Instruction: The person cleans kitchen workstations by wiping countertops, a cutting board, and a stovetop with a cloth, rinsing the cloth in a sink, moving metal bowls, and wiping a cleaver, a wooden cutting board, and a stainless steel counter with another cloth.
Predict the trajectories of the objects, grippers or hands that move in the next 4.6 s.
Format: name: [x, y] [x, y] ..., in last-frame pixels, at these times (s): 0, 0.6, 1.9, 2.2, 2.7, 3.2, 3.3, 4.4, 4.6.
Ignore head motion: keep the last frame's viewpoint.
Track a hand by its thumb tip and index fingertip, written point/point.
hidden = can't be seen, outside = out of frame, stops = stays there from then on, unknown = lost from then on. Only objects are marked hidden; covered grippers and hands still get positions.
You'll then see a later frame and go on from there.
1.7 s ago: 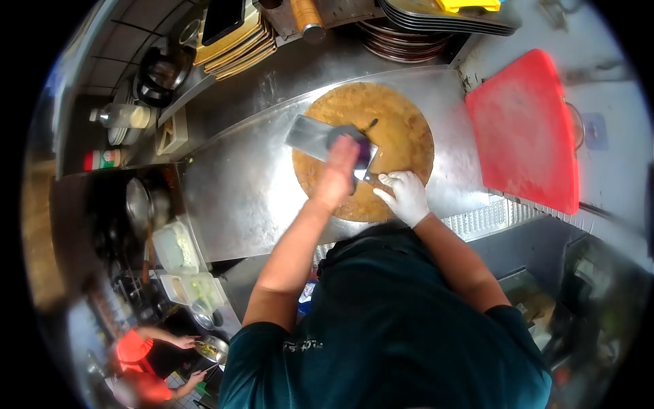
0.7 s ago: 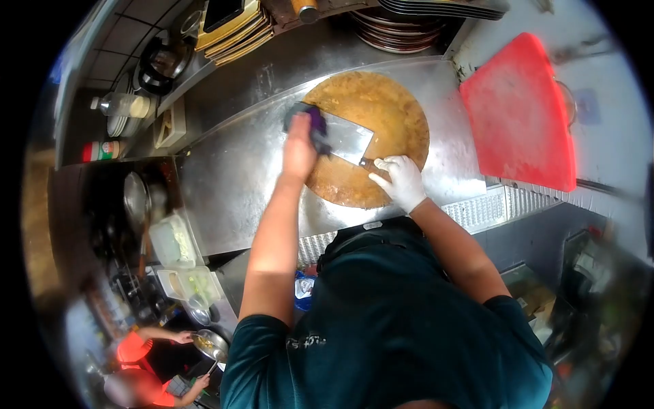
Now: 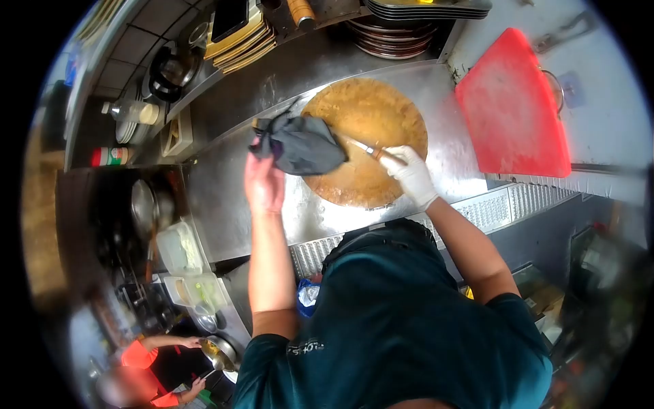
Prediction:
steel cleaver with wooden handle: [353, 142] [370, 145] [369, 140] [372, 148] [372, 147] [374, 145] [375, 149] outside outside
purple and grey cloth: [299, 144] [321, 106] [358, 164] [351, 141] [334, 117] [330, 129] [322, 129] [308, 131] [308, 131]
left hand: [271, 153]/[265, 135] [315, 108]/[312, 94] [373, 176]/[387, 162] [348, 155]/[357, 142] [329, 128]/[335, 116] [325, 125]/[330, 114] [313, 123]/[316, 114] [327, 154]/[307, 122] [327, 152]/[306, 120]
right hand: [385, 159]/[386, 155] [412, 181]/[414, 183] [411, 182]/[417, 183] [410, 183]/[417, 182] [410, 184]/[417, 182] [413, 186]/[416, 181] [418, 188]/[417, 188] outside outside

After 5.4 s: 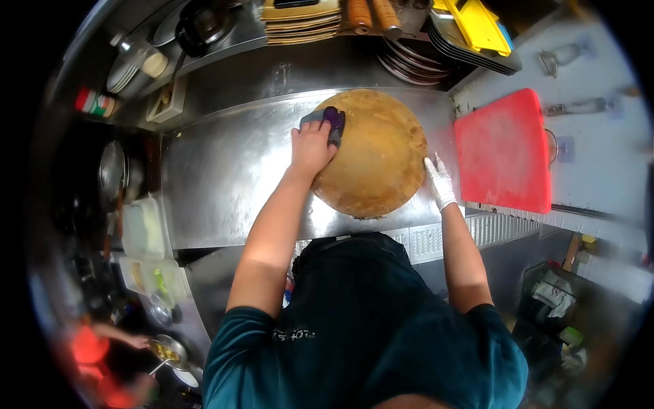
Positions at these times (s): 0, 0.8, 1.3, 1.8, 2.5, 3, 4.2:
purple and grey cloth: [326, 126] [227, 155] [162, 194] [185, 204] [344, 235] [325, 224] [209, 103]
round wooden chopping block: [364, 153] [274, 175] [194, 202] [195, 196] stops
left hand: [331, 148]/[327, 123] [239, 174]/[230, 153] [161, 205]/[155, 188] [175, 218]/[167, 219] [333, 234]/[320, 240] [263, 205]/[262, 212] [230, 77]/[230, 65]
right hand: [426, 158]/[435, 152] [319, 160]/[315, 163] [237, 199]/[245, 175] [372, 203]/[374, 190] [359, 248]/[357, 221] [358, 222]/[345, 221] [414, 190]/[436, 180]

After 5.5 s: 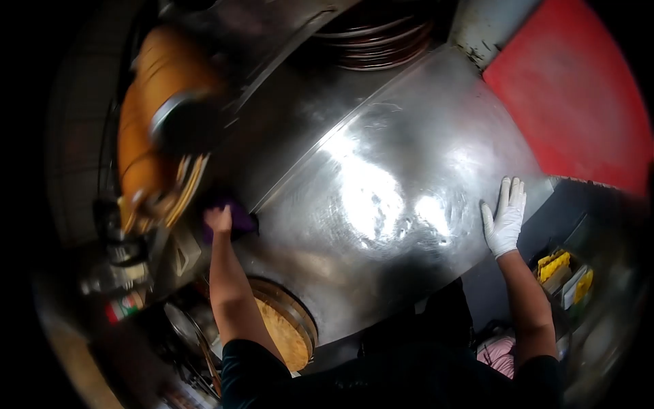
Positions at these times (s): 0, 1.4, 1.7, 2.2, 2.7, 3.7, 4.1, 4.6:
purple and grey cloth: [231, 218] [335, 181] [271, 237] [423, 121] [517, 190] [438, 179] [516, 197] [349, 313]
left hand: [230, 204]/[216, 202] [350, 180]/[326, 152] [266, 218]/[246, 227] [439, 121]/[431, 78] [535, 213]/[541, 175] [467, 184]/[447, 143] [528, 215]/[534, 189] [375, 322]/[350, 299]
right hand: [488, 204]/[509, 178] [489, 203]/[513, 177] [491, 202]/[514, 177] [502, 205]/[519, 180] [516, 273]/[538, 255] [531, 315]/[547, 305] [535, 314]/[551, 303] [526, 293]/[544, 277]

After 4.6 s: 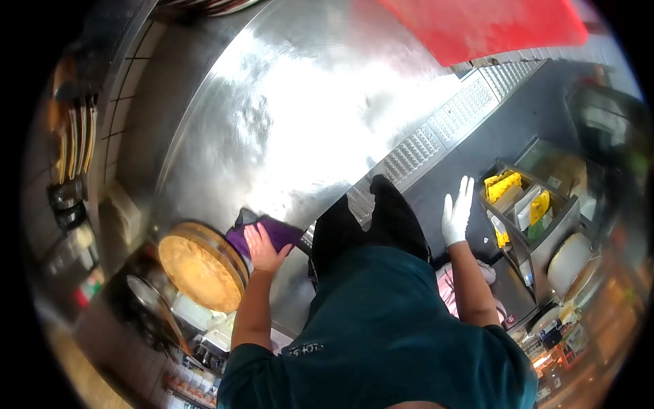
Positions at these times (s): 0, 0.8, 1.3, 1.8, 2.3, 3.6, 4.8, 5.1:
purple and grey cloth: [263, 236] [349, 75] [346, 77] [336, 6] [238, 107] [274, 243] [184, 297] [205, 282]
left hand: [291, 243]/[260, 221] [380, 69]/[349, 36] [373, 76]/[345, 41] outside [239, 90]/[214, 86] [288, 249]/[267, 234] [183, 289]/[174, 291] [219, 277]/[203, 272]
right hand: [448, 197]/[466, 179] [470, 224]/[488, 213] [471, 230]/[488, 221] [472, 243]/[488, 234] [470, 225]/[485, 215] [411, 172]/[419, 145] [208, 262]/[222, 251] [208, 256]/[215, 252]

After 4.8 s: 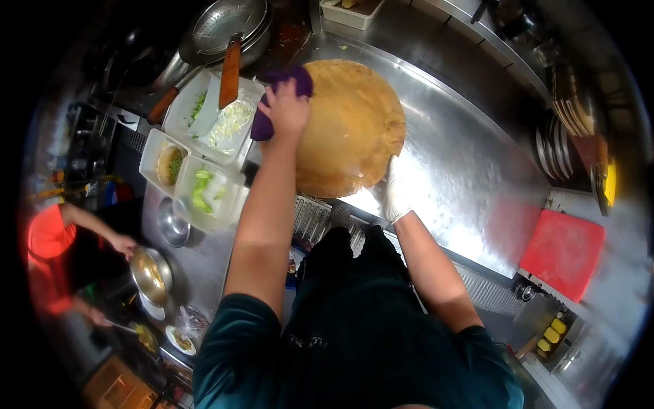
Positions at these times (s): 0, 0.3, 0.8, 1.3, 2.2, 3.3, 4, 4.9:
purple and grey cloth: [280, 98] [344, 142] [324, 125] [338, 123] [378, 155] [323, 168] [487, 233] [468, 224]
round wooden chopping block: [335, 128] [332, 127] [334, 127] [333, 127] [334, 126] [376, 139] [511, 217] [514, 220]
left hand: [301, 99]/[287, 80] [366, 166]/[364, 141] [311, 111]/[300, 88] [344, 144]/[357, 127] [366, 170]/[380, 163] [305, 185]/[306, 168] [454, 231]/[465, 216] [459, 226]/[458, 201]
right hand: [395, 155]/[378, 158] [403, 155]/[378, 151] [414, 158]/[386, 154] [415, 154]/[387, 150] [425, 157]/[389, 152] [452, 157]/[441, 154] [544, 244]/[532, 234] [535, 242]/[541, 245]

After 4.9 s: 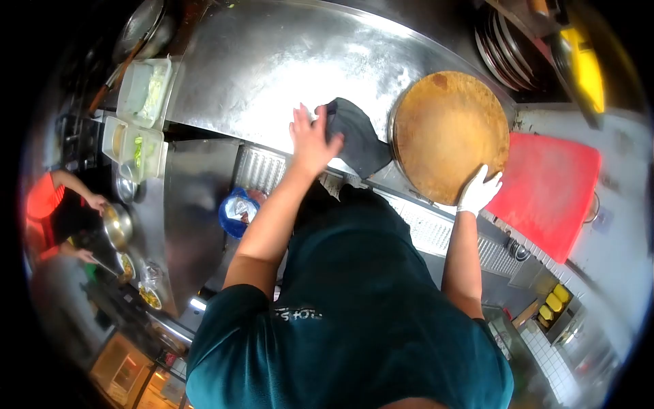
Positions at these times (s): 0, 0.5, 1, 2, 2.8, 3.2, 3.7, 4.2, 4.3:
purple and grey cloth: [354, 136] [366, 78] [253, 11] [208, 35] [195, 128] [176, 130] [197, 65] [200, 53] [189, 84]
left hand: [339, 139]/[330, 109] [384, 106]/[391, 84] [275, 10]/[263, 1] [222, 26]/[201, 25] [191, 126]/[186, 129] [165, 128]/[167, 124] [210, 55]/[196, 50] [208, 47]/[202, 37] [197, 84]/[190, 72]

